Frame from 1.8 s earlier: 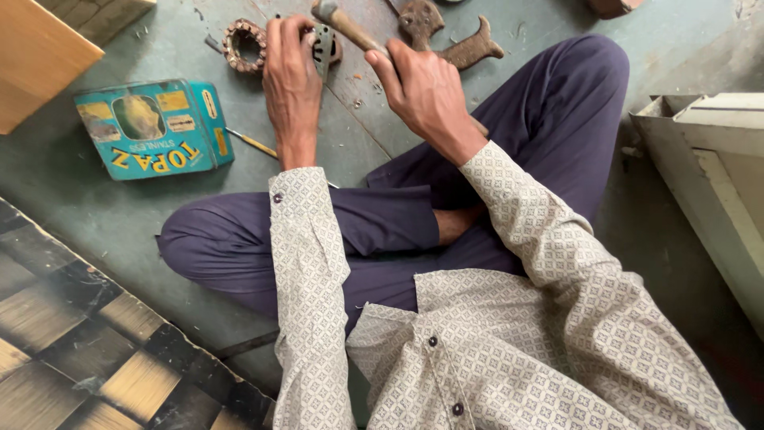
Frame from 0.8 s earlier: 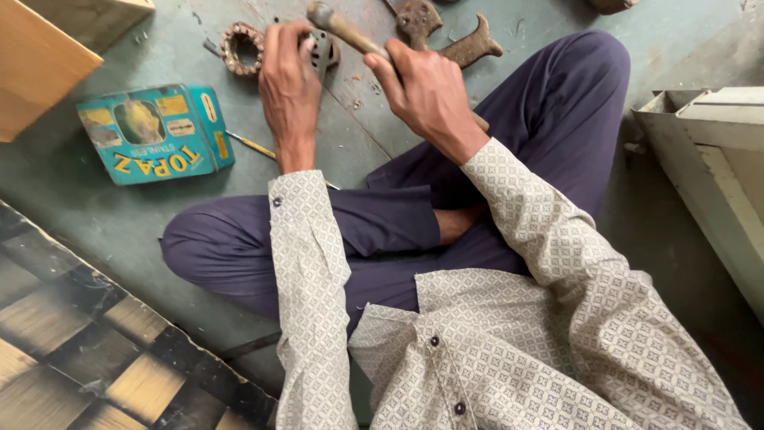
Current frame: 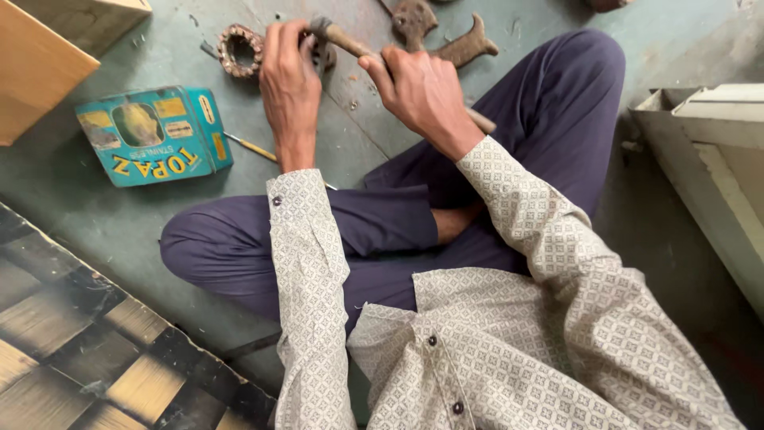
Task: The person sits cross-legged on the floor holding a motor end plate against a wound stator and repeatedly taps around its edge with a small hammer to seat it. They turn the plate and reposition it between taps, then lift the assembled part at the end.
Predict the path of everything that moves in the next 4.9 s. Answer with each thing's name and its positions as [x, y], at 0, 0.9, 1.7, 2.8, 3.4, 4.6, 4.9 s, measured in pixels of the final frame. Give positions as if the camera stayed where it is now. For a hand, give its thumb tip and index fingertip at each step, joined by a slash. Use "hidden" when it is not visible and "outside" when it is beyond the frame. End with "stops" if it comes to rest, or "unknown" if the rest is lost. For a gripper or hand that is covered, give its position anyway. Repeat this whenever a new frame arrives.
small hammer with wooden handle: [372, 57] [365, 50] [365, 57] [386, 59] [364, 90] [387, 29] [384, 30]
square slotted metal motor plate: [310, 51] [309, 54] [306, 54] [278, 52] [292, 57] [301, 49] [306, 50]
left hand: [307, 41]/[301, 27] [298, 44]/[296, 30] [297, 45]/[294, 34] [224, 48]/outside [224, 51]/outside [340, 66]/[282, 4] [326, 48]/[307, 44]
right hand: [362, 64]/[395, 77] [362, 57]/[392, 72] [358, 65]/[392, 79] [401, 79]/[399, 103] [378, 108]/[395, 112] [396, 50]/[407, 82] [394, 49]/[404, 83]

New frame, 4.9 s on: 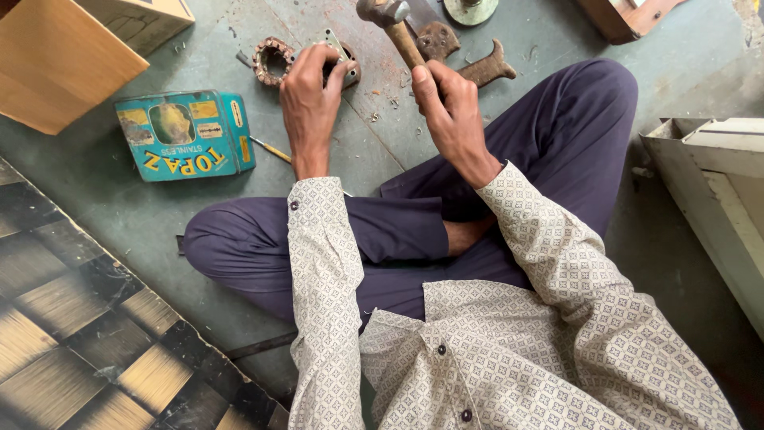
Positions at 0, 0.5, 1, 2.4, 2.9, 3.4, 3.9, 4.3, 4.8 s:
small hammer with wooden handle: [408, 50] [411, 54] [409, 56] [386, 72] [392, 74] [409, 51] [385, 67] stops
left hand: [351, 64]/[334, 59] [330, 42]/[316, 44] [337, 47]/[321, 44] [343, 56]/[332, 52] [344, 52]/[331, 47] [338, 45]/[328, 41] stops
right hand: [417, 68]/[424, 100] [419, 66]/[424, 98] [416, 67]/[422, 99] [383, 80]/[406, 94] [391, 82]/[411, 93] [411, 57]/[429, 83] [387, 75]/[410, 91] [380, 75]/[404, 83] [384, 75]/[414, 87]

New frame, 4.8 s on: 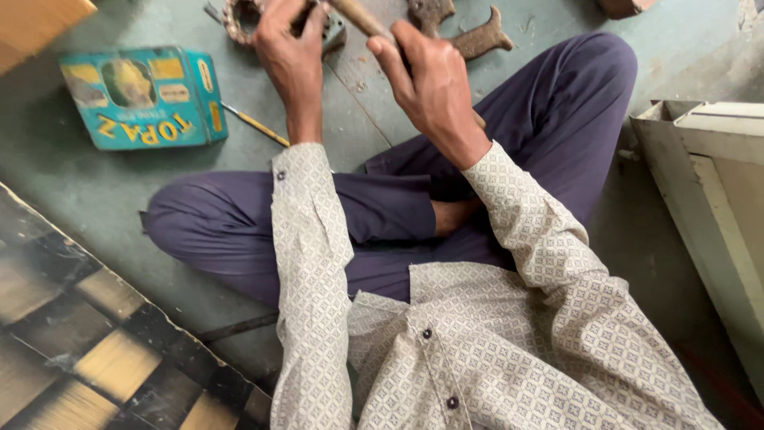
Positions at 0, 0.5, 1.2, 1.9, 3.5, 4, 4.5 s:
small hammer with wooden handle: [377, 31] [390, 17] [373, 30] [382, 34] [430, 7] [389, 18] outside
square slotted metal motor plate: [323, 26] [321, 27] [325, 27] [322, 32] [333, 19] [336, 15] [331, 6]
left hand: [323, 5]/outside outside/[303, 5] [322, 9]/[309, 0] [317, 10]/[304, 4] [350, 42]/[311, 7] [355, 43]/[317, 10] [352, 14]/outside
right hand: [372, 39]/[404, 55] [390, 28]/[411, 52] [365, 41]/[393, 50] [371, 42]/[398, 50] [417, 16]/[430, 30] [405, 31]/[430, 44] [446, 17]/[440, 47]

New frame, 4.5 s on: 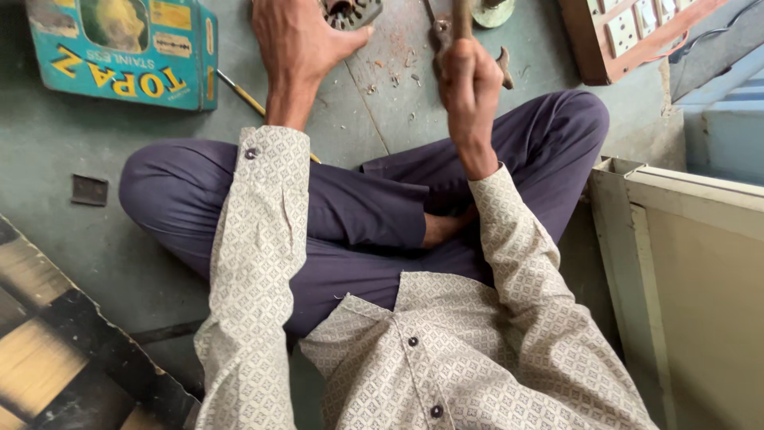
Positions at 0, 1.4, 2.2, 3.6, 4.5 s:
small hammer with wooden handle: [461, 30] [406, 61] [418, 60] [427, 74] [418, 76]
square slotted metal motor plate: [346, 7] [342, 5] [351, 5] [335, 23] [334, 22]
left hand: [365, 21]/outside [347, 2]/outside [365, 22]/outside [340, 57]/outside outside
right hand: [463, 47]/[446, 72] [424, 53]/[402, 95] [434, 48]/[417, 90] [445, 59]/[423, 95] [433, 58]/[413, 95]

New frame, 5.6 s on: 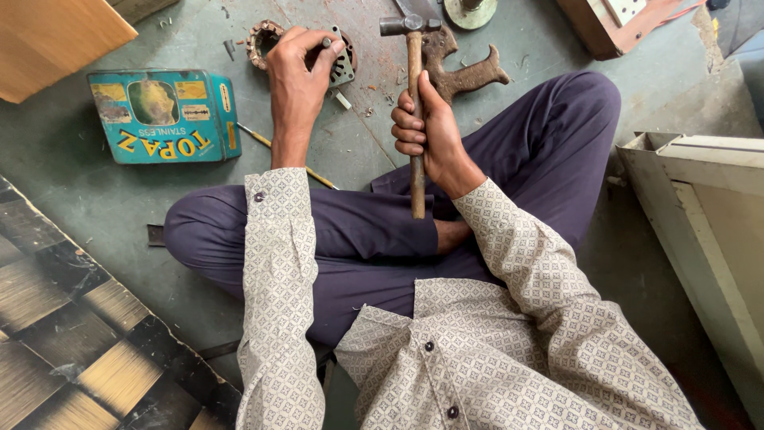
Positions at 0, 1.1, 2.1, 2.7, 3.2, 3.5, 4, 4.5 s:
small hammer with wooden handle: [415, 90] [416, 90] [383, 85] [392, 82] [398, 68] [419, 55] [408, 60] [388, 81]
right hand: [427, 71]/[413, 109] [428, 69]/[411, 108] [378, 92]/[403, 107] [380, 87]/[406, 100] [394, 79]/[416, 100] [417, 61]/[434, 92] [407, 70]/[424, 96] [379, 86]/[403, 99]

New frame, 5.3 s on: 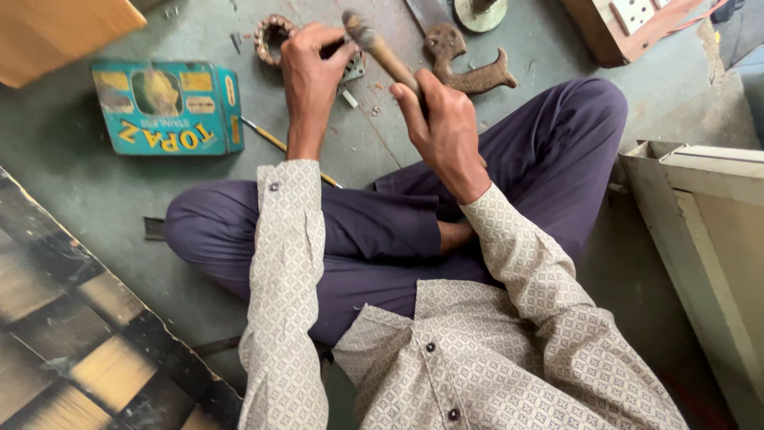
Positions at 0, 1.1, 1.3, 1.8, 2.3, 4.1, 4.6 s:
small hammer with wooden handle: [401, 74] [420, 56] [410, 63] [408, 64] [405, 65] [404, 71] [397, 66]
thin metal punch: [346, 39] [351, 40] [352, 40] [329, 16] [334, 21] hidden hidden
left hand: [355, 43]/[346, 32] [353, 56]/[345, 31] [349, 45]/[345, 30] [334, 20]/[324, 12] [337, 25]/[332, 11] [345, 31]/[319, 25] [352, 31]/[326, 31]
right hand: [392, 83]/[416, 98] [418, 71]/[430, 96] [411, 74]/[422, 102] [411, 75]/[420, 105] [409, 75]/[418, 106] [392, 73]/[412, 79] [390, 75]/[420, 91]

